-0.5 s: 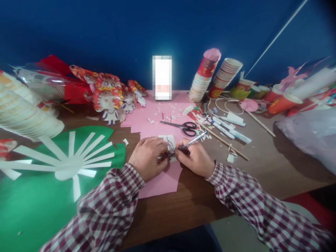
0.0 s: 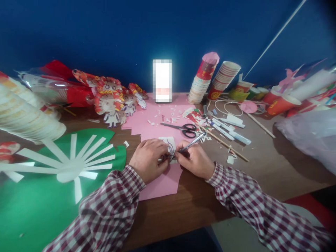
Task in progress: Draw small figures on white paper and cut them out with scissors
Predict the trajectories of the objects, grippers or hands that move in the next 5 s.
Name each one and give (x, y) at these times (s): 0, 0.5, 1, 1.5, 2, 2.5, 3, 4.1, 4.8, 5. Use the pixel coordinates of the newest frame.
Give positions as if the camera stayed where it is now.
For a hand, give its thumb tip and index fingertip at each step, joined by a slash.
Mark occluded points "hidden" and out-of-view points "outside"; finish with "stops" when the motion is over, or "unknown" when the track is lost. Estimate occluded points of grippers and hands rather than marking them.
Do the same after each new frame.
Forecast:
pen with black grip: (191, 145) (191, 144) (190, 145) (191, 144) (191, 144) (196, 141) (193, 145) (196, 151) stops

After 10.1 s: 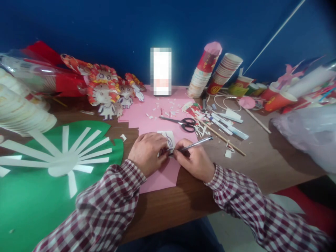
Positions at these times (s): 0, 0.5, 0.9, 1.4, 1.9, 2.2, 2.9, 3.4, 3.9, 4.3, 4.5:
pen with black grip: (193, 146) (192, 146) (207, 143) (202, 156) (187, 141) (182, 138) (180, 141) stops
right hand: (176, 151)/(176, 154) (175, 152)/(175, 154) (191, 142)/(186, 139) (190, 144)/(180, 138) (179, 131)/(171, 128) (175, 129)/(166, 124) (172, 132)/(166, 133) (170, 132)/(168, 133) stops

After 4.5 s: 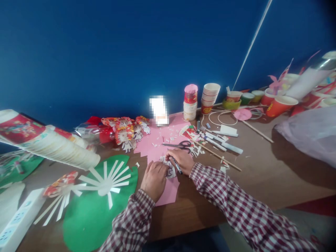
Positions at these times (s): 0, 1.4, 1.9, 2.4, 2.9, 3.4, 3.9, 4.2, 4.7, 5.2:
pen with black grip: (175, 165) (177, 165) (177, 164) (177, 165) (182, 142) (173, 146) (170, 151) stops
left hand: (163, 174)/(170, 168) (170, 177)/(171, 168) (169, 178)/(170, 168) (171, 178)/(170, 166) (173, 178)/(170, 164) (173, 174)/(169, 164) stops
right hand: (168, 158)/(167, 160) (170, 158)/(166, 160) (169, 158)/(165, 159) (169, 157)/(165, 159) (171, 147)/(168, 144) (163, 154)/(163, 155) (162, 157)/(162, 158) stops

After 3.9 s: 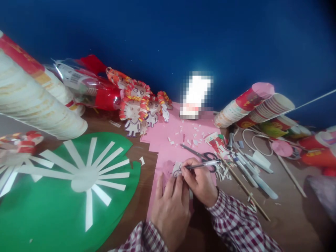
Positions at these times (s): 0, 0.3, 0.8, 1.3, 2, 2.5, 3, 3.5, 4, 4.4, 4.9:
right hand: (184, 168)/(182, 168) (184, 168)/(182, 168) (183, 168)/(182, 168) (184, 167)/(183, 168) (186, 165)/(184, 166) (186, 164)/(184, 165) (187, 163)/(185, 164) (188, 162)/(187, 162) (187, 165)/(186, 167) (185, 166)/(183, 167) (183, 167)/(181, 168)

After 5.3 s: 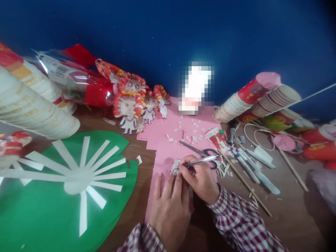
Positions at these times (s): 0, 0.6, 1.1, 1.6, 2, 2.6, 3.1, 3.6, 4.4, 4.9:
pen with black grip: (197, 162) (199, 161) (197, 162) (201, 159) (208, 156) (221, 157) (222, 156) (216, 154) stops
left hand: (190, 196)/(186, 178) (190, 196)/(187, 177) (190, 197)/(187, 179) (190, 197)/(188, 177) (188, 198)/(189, 180) (184, 176)/(183, 173) (183, 175)/(184, 174) (185, 182)/(185, 177) (184, 179)/(186, 174) (185, 187)/(186, 178)
right hand: (181, 166)/(180, 167) (184, 165)/(182, 165) (182, 166)/(181, 167) (184, 163)/(183, 164) (193, 159)/(192, 160) (209, 156)/(205, 160) (210, 156)/(205, 159) (206, 155)/(199, 159) (203, 157)/(198, 160) (204, 157)/(197, 162)

